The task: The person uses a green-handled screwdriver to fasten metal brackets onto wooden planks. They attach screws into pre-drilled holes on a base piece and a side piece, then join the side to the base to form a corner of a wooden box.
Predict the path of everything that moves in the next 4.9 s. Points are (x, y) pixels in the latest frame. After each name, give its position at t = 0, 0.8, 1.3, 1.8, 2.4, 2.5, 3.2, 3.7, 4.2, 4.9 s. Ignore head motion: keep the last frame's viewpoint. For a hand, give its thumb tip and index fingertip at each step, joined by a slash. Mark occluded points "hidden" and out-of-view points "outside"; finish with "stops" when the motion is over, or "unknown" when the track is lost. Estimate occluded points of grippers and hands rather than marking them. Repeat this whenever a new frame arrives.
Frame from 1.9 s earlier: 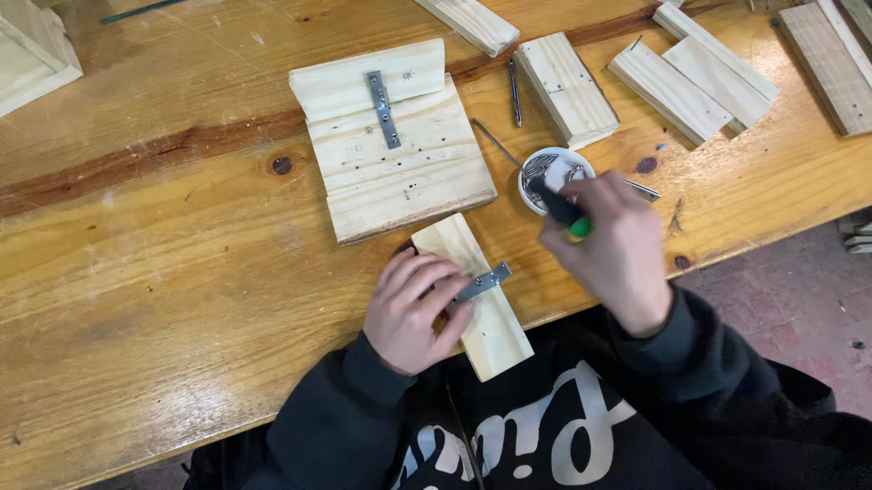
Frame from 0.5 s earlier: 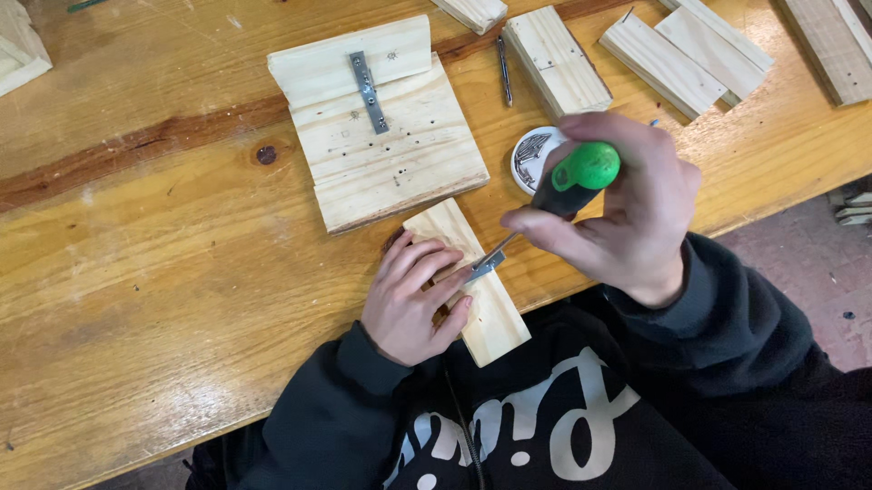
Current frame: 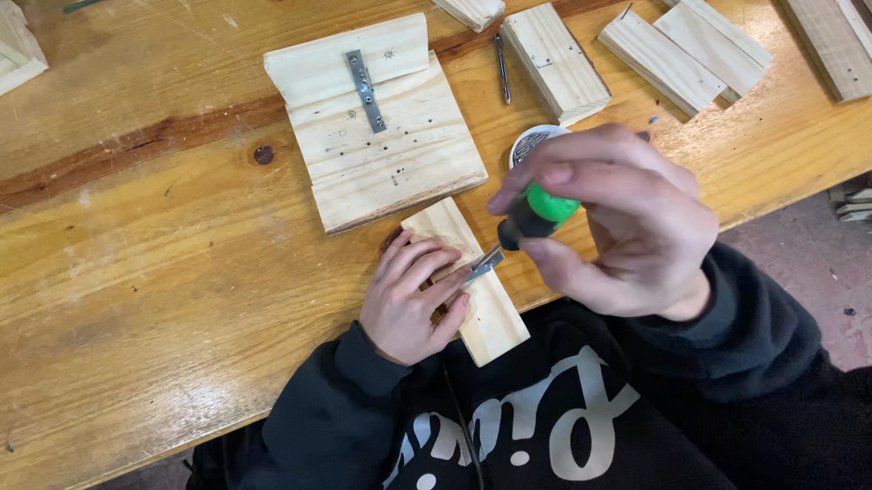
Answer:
left hand: (466, 294)/(471, 270) (467, 290)/(471, 272) (466, 291)/(470, 273) (460, 287)/(463, 267) (460, 295)/(445, 257) (459, 297)/(445, 258) (455, 295)/(441, 284) (447, 298)/(441, 285) stops
right hand: (524, 227)/(537, 177) (469, 238)/(518, 184) (493, 231)/(528, 188) (501, 220)/(499, 169) (467, 247)/(497, 191) (466, 233)/(499, 175) (491, 235)/(500, 185) (481, 221)/(495, 168) (473, 228)/(517, 177) (476, 220)/(459, 173)

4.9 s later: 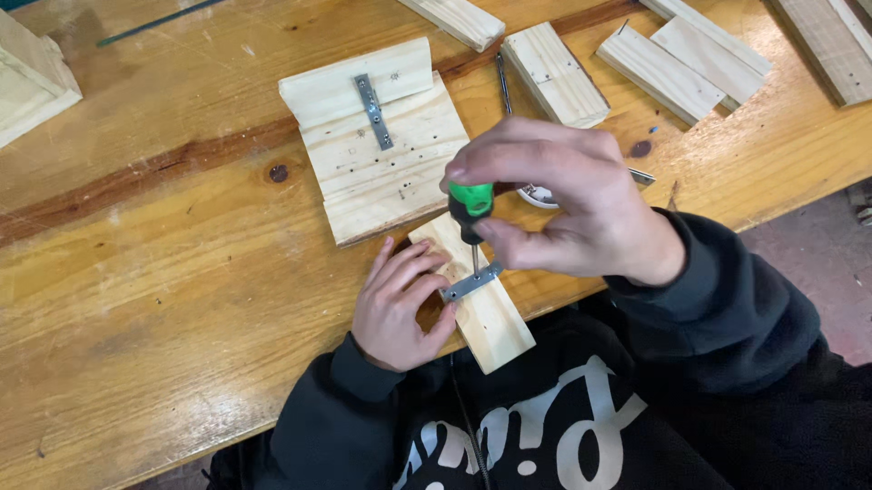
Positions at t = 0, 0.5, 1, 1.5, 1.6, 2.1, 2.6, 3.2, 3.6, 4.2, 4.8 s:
green-handled screwdriver: (471, 215) hidden (575, 167) (552, 191) (553, 188) (490, 176) stops
metal corner bracket: (473, 283) (477, 283) (478, 282) (481, 279) (482, 280) (484, 279) (485, 277) hidden hidden (455, 291) (471, 282)
left hand: (452, 303)/(448, 290) (472, 317)/(454, 283) (479, 337)/(457, 268) (475, 321)/(440, 262) (471, 321)/(442, 266) (469, 322)/(447, 270) (474, 302)/(445, 256) (457, 284)/(457, 279) (457, 289)/(458, 285) (456, 295)/(450, 296) (457, 301)/(452, 295)
right hand: (471, 225)/(453, 181) (541, 206)/(559, 173) (556, 213)/(589, 214) (517, 236)/(538, 218) (518, 241)/(537, 222) (533, 185)/(535, 185) (508, 244)/(498, 242) (461, 284)/(457, 285) (458, 291)/(454, 288) (460, 274)/(467, 281) (457, 277)/(465, 281)

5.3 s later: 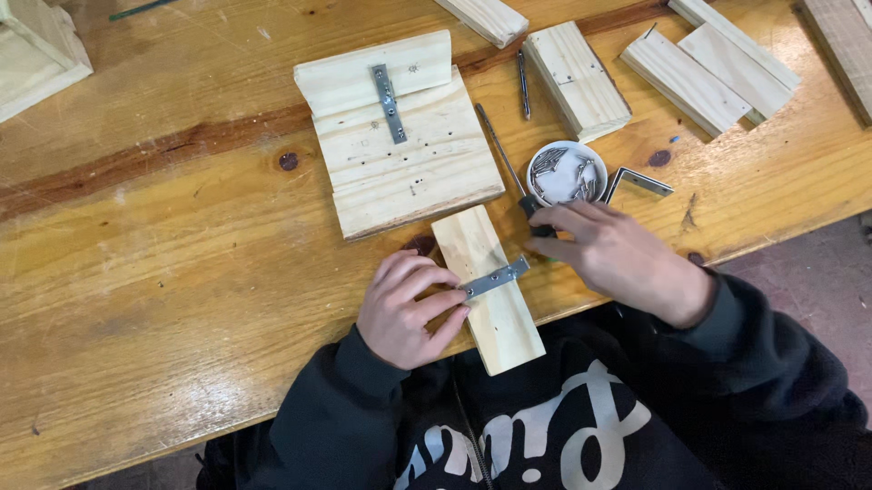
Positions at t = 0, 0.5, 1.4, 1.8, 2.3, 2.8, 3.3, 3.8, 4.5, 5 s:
green-handled screwdriver: (527, 204) (537, 175) (550, 239) (494, 267) (498, 255) (509, 259) (512, 249) (508, 251) stops
metal corner bracket: (495, 279) (495, 282) (500, 280) (486, 286) (490, 286) (492, 286) (494, 284) (480, 291) (493, 284) (490, 288)
right hand: (561, 240)/(538, 243) (566, 209)/(546, 210) (521, 252)/(564, 173) (488, 257)/(464, 210) (497, 252)/(485, 206) (496, 269)/(518, 213) (516, 245)/(530, 202) (490, 261)/(520, 226) (514, 254)/(509, 222) (506, 263)/(501, 220)

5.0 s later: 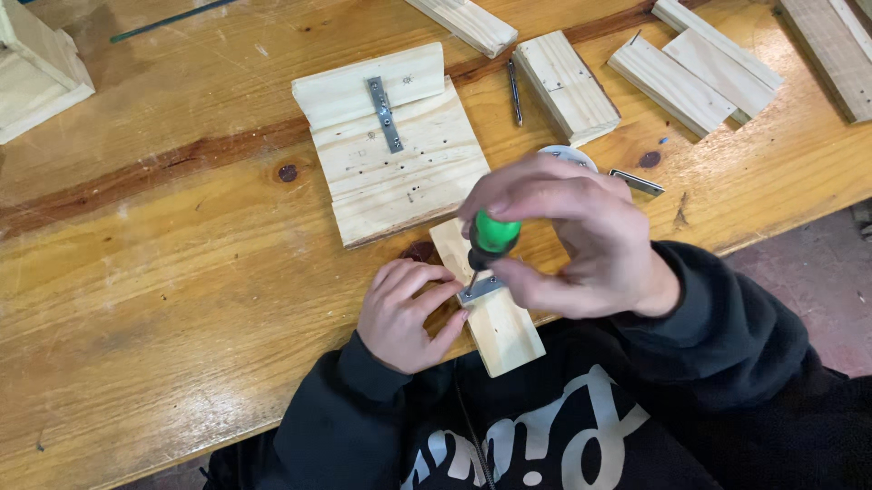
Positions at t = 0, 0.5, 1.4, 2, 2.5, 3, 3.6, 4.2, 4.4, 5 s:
green-handled screwdriver: (489, 242) (500, 230) (626, 152) (528, 214) (520, 221) stops
narrow wooden side plank: (488, 295) (488, 293) (487, 292) (492, 292) (491, 291) (491, 303) (483, 227) (466, 185) (475, 176) (504, 183)
metal corner bracket: (485, 287) (482, 286) (492, 281) (496, 280) (495, 280) (492, 286) (440, 212) (425, 181) (419, 181) (471, 169)
small metal screw: (467, 295) (466, 292) (467, 293) (472, 293) (472, 294) (478, 309) hidden hidden hidden hidden
left hand: (466, 305)/(459, 287) (455, 312)/(461, 287) (455, 313)/(464, 278) (466, 316)/(464, 278) (466, 314)/(465, 277) (474, 303)/(477, 292) (456, 262)/(449, 252) (443, 226)/(436, 205) (447, 223)/(437, 205) (416, 213)/(401, 195)
right hand: (495, 257)/(488, 214) (484, 249)/(514, 194) (617, 157)/(682, 123) (527, 245)/(552, 226) (513, 281)/(508, 253) (502, 254)/(508, 264) (479, 270)/(462, 259) (461, 230)/(467, 212) (469, 213)/(450, 205) (523, 183)/(514, 179)

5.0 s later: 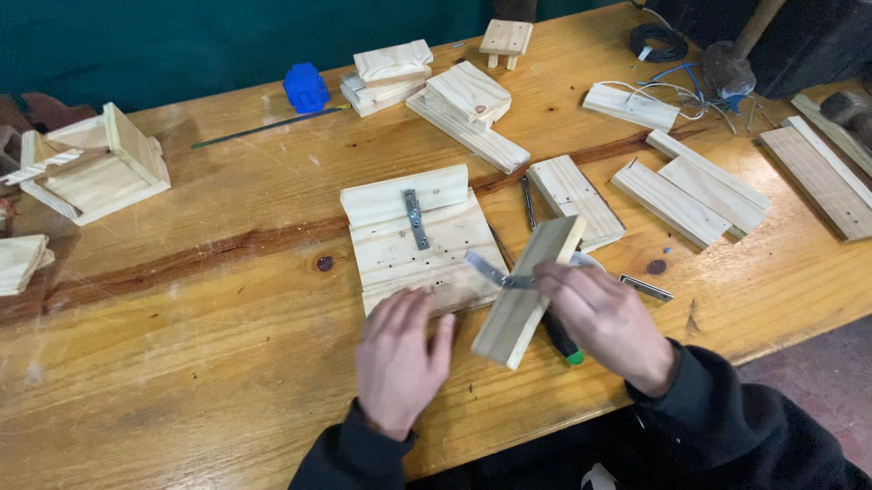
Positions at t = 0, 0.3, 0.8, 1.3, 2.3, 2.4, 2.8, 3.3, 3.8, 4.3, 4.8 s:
narrow wooden side plank: (529, 290) (539, 268) (531, 291) (499, 293) (489, 298) (487, 300) (503, 306) (519, 322) stops
metal corner bracket: (499, 276) (513, 257) (502, 285) (477, 305) (471, 318) (471, 319) (484, 325) (494, 345) (491, 340) stops
wooden base with attached wall and bracket: (421, 245) (423, 251) (416, 293) (415, 326) (416, 322) (417, 324) (429, 330) stops
left hand: (447, 313)/(433, 294) (497, 338)/(467, 279) (513, 394)/(466, 321) (518, 446)/(466, 364) (453, 351)/(418, 309) (455, 339)/(409, 298) (463, 348)/(426, 315) (475, 362)/(448, 324) (477, 363)/(465, 356) stops
right hand: (546, 291)/(538, 287) (564, 263)/(548, 262) (560, 285)/(546, 283) (518, 289)/(495, 294) (511, 282)/(481, 295) (499, 286)/(481, 295) (525, 292)/(498, 304) (537, 318)/(511, 326) (543, 301)/(510, 318) (531, 309)/(511, 317) (539, 305)/(512, 316)

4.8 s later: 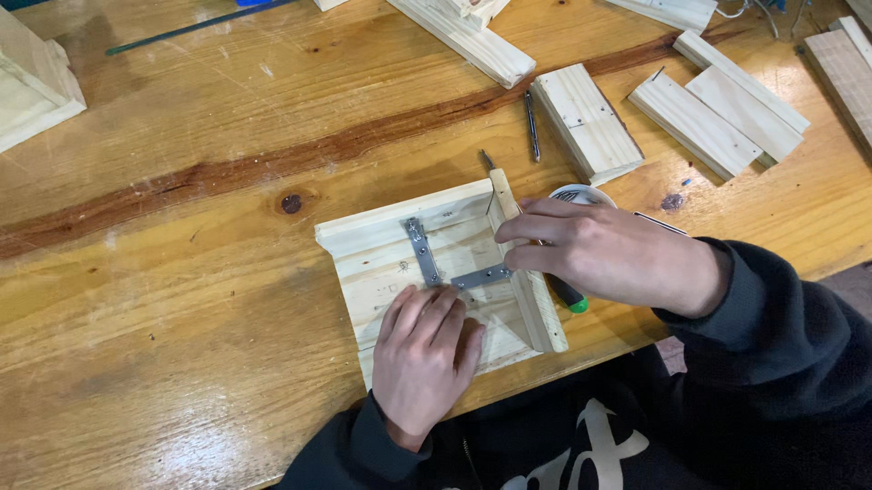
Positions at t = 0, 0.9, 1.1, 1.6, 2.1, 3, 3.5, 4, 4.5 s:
left hand: (481, 320)/(465, 304) (481, 326)/(464, 308) (484, 326)/(466, 304) (497, 323)/(476, 306) (511, 316)/(492, 303) (486, 294)/(490, 295) (490, 314)/(478, 296) (493, 316)/(468, 298) (488, 314)/(469, 297)
right hand: (547, 250)/(517, 263) (532, 258)/(516, 264) (532, 264)/(516, 264) (590, 225)/(576, 220) (559, 226)/(569, 231) (513, 322)/(497, 296) (488, 277)/(493, 281) (484, 252)/(491, 268) (484, 267)/(503, 276)

